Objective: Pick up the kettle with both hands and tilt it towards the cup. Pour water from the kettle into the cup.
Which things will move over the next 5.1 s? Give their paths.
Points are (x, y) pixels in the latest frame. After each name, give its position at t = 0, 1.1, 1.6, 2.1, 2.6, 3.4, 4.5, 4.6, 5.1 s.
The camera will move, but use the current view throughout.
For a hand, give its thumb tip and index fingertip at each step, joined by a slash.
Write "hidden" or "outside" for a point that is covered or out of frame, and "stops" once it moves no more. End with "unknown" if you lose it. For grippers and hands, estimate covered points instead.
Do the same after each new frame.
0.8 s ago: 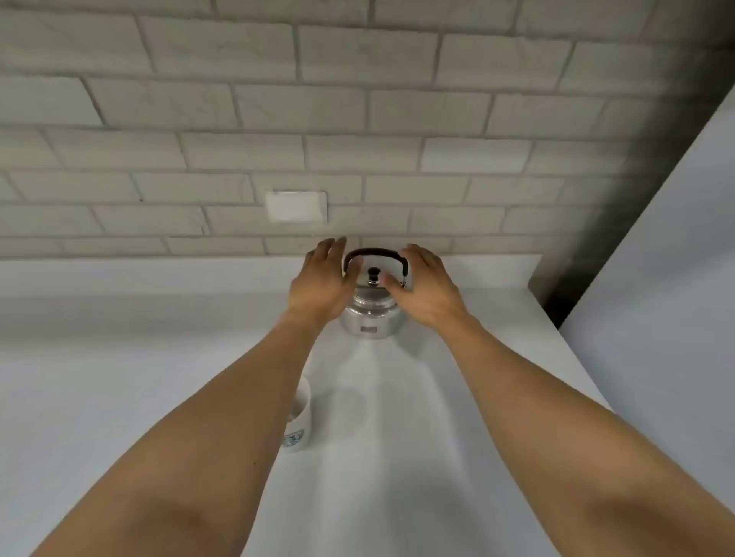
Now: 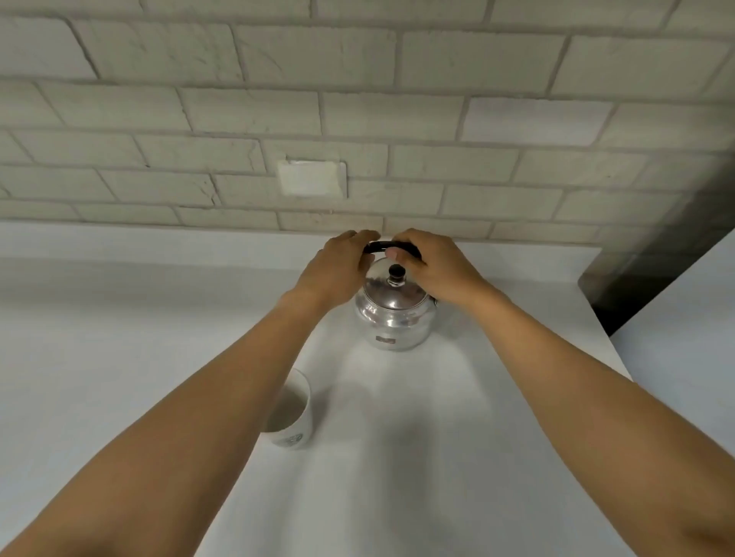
silver kettle with black handle: (395, 303) (392, 435) (386, 438) (382, 430) (378, 421) (376, 418) (364, 417) stops
left hand: (370, 254)/(375, 233) (396, 437)/(373, 366) (377, 431)/(348, 365) (369, 430)/(345, 369) (358, 420)/(333, 361) (356, 418)/(334, 359) (345, 415)/(327, 362) stops
right hand: (392, 248)/(393, 254) (334, 354)/(352, 330) (270, 375)/(289, 337) (249, 378)/(275, 346) (239, 371)/(276, 334) (235, 364)/(271, 325) (221, 370)/(253, 347) (221, 369)/(256, 346) (229, 362)/(271, 327)

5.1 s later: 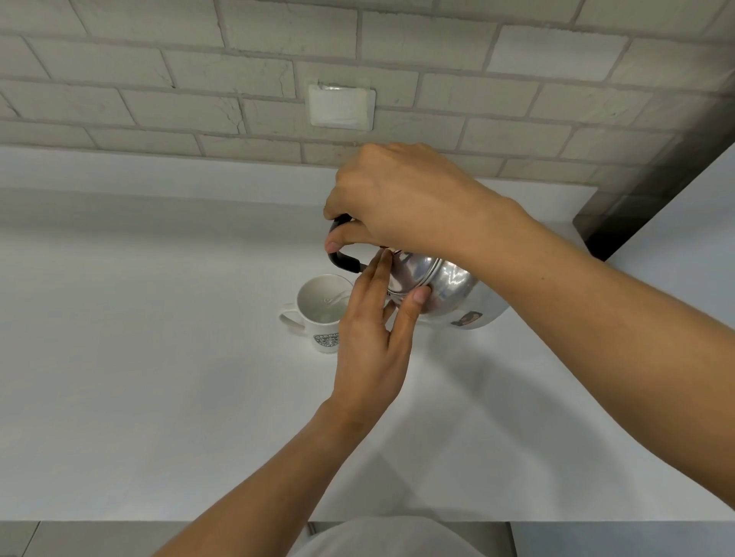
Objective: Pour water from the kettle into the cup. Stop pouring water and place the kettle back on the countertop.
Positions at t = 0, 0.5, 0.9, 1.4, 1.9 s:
silver kettle with black handle: (440, 277) (447, 293) (450, 287) (417, 222) (405, 216)
left hand: (416, 282)/(389, 247) (402, 273)/(383, 259) (410, 232)/(412, 223) (386, 180)/(387, 180) (376, 181)/(381, 183)
right hand: (322, 233)/(348, 212) (419, 218)/(423, 198) (456, 220)/(456, 201) (457, 192)/(453, 182) (440, 189)/(433, 183)

